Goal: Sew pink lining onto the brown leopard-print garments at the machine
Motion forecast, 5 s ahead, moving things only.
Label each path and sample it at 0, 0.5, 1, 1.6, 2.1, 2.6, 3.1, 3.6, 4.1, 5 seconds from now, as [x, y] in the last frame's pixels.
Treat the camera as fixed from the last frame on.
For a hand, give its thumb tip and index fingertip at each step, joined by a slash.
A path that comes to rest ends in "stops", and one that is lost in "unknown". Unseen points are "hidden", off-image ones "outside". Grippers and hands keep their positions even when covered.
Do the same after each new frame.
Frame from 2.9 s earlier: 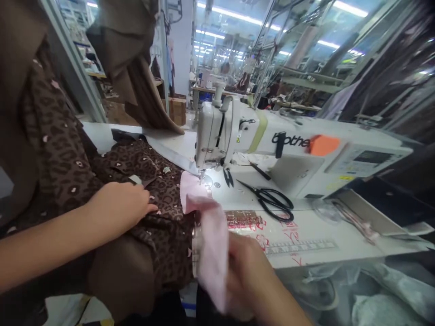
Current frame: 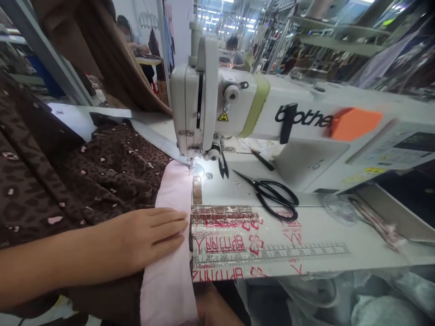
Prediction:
pink lining strip: [170, 249] [172, 245] [169, 247] [163, 226] [162, 238] [171, 233] [173, 233] [173, 234] [176, 227] [174, 204]
brown leopard-print garment: [88, 195] [85, 208] [87, 200] [83, 202] [90, 188] [96, 187] [104, 180] [104, 177] [95, 179] [104, 165]
left hand: [164, 245]/[185, 240] [159, 266]/[183, 255] [163, 253]/[179, 248] [158, 265]/[175, 258] [159, 231]/[175, 225] unknown
right hand: outside/[165, 318] [159, 316]/[155, 310] [189, 324]/[185, 311] [200, 253]/[184, 251] [183, 253]/[181, 248] [196, 251]/[190, 247] [196, 250]/[192, 247] [195, 251]/[192, 247] [192, 247]/[189, 242] [188, 202]/[185, 187]

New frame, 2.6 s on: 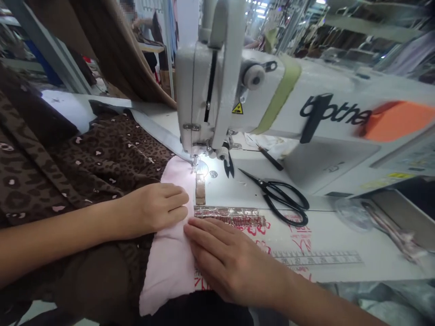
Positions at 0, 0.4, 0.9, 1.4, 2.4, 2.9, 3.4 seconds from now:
pink lining strip: [171, 237] [174, 237] [175, 238] [178, 230] [175, 205] [173, 220] [184, 226]
brown leopard-print garment: [88, 186] [97, 177] [97, 175] [87, 176] [99, 160] [100, 161] [82, 179]
right hand: [199, 258]/[192, 252] [199, 257]/[194, 253] [198, 258]/[194, 252] [195, 254]/[191, 248] [191, 203]/[188, 186] [204, 192]/[193, 185] [206, 180]/[198, 178]

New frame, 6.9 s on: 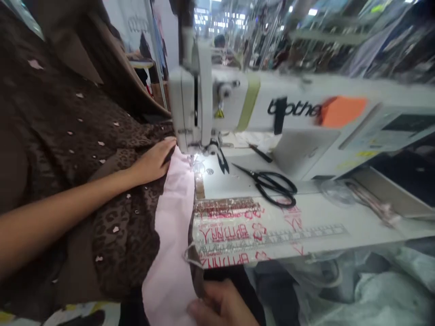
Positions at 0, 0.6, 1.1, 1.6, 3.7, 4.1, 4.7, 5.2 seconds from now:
pink lining strip: [173, 235] [170, 253] [164, 239] [160, 264] [141, 243] [137, 247] [146, 262] [167, 231]
brown leopard-print garment: [95, 181] [94, 192] [89, 195] [86, 202] [82, 203] [67, 210] [70, 229] [72, 208]
left hand: [175, 159]/[180, 145] [158, 245]/[182, 238] [156, 245]/[181, 240] [143, 237]/[171, 239] unknown

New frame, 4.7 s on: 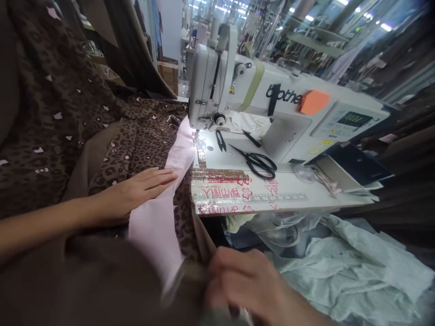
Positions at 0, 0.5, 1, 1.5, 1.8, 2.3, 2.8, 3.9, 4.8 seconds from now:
pink lining strip: [159, 206] [177, 185] [182, 208] [187, 189] [187, 191] [187, 182] [187, 186] [186, 177] [187, 168]
brown leopard-print garment: [109, 163] [106, 151] [123, 149] [130, 145] [133, 152] [124, 157] [116, 147] [118, 136] [130, 128]
left hand: [154, 202]/[178, 185] [163, 217]/[184, 218] [173, 217]/[185, 215] [179, 226]/[197, 215] [193, 236]/[205, 221] [205, 229]/[212, 225] [182, 169]/[193, 168] [185, 164]/[199, 160] [186, 156]/[199, 150]
right hand: [188, 317]/[189, 321] [188, 224]/[187, 231] [198, 226]/[202, 220] [197, 209]/[194, 217] [205, 214]/[193, 212] [214, 213]/[204, 210] [210, 217]/[200, 209] [207, 200]/[199, 196] [207, 192]/[198, 187]

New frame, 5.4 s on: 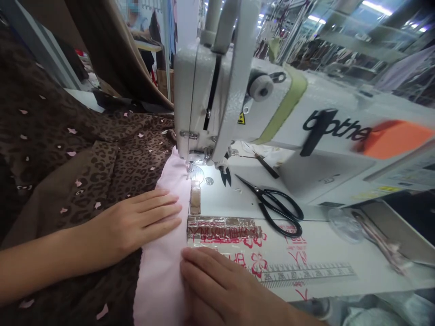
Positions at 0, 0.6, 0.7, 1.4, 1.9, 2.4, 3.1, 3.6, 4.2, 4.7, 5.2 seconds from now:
pink lining strip: [167, 243] [169, 230] [172, 225] [168, 233] [176, 208] [180, 216] [180, 213] [183, 211] [162, 156] stops
brown leopard-print garment: [88, 181] [83, 170] [91, 170] [86, 176] [80, 157] [83, 167] [92, 149] [86, 149] [54, 166] [19, 152] [45, 180]
left hand: [159, 226]/[185, 224] [148, 219]/[189, 214] [151, 207]/[190, 205] [158, 210]/[182, 210] [168, 191]/[185, 192] [163, 171]/[173, 150] [166, 193]/[186, 188] [160, 181]/[178, 174] [73, 209]/[88, 215] [24, 249]/[20, 267] [78, 318]/[83, 300]
right hand: [182, 309]/[180, 288] [190, 276]/[181, 257] [183, 269]/[184, 256] [178, 265]/[184, 238] [180, 227]/[184, 213] [189, 204]/[183, 194] [196, 198]/[192, 197] [198, 201]/[191, 186] [131, 234]/[115, 202] [158, 234]/[153, 228] [137, 255]/[125, 248]

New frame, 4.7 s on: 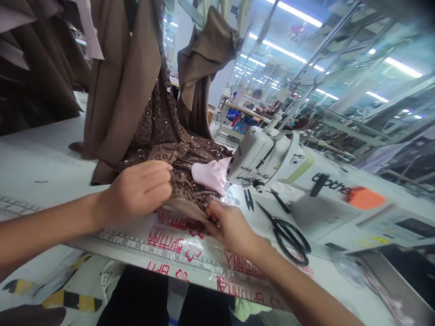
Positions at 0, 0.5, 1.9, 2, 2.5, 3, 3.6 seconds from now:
pink lining strip: [211, 174] [211, 174] [211, 174] [211, 174] [217, 192] [227, 217] [222, 214]
brown leopard-print garment: [167, 158] [175, 175] [181, 174] [183, 173] [184, 180] [189, 178] [202, 184]
left hand: [171, 207]/[165, 215] [177, 257]/[175, 251] [188, 213]/[196, 207] [181, 176]/[182, 180] unknown
right hand: [209, 227]/[209, 221] [208, 232]/[202, 226] [224, 277]/[243, 290] [215, 287]/[234, 292] [223, 276]/[229, 285] [223, 297]/[229, 291] [244, 215]/[235, 212]

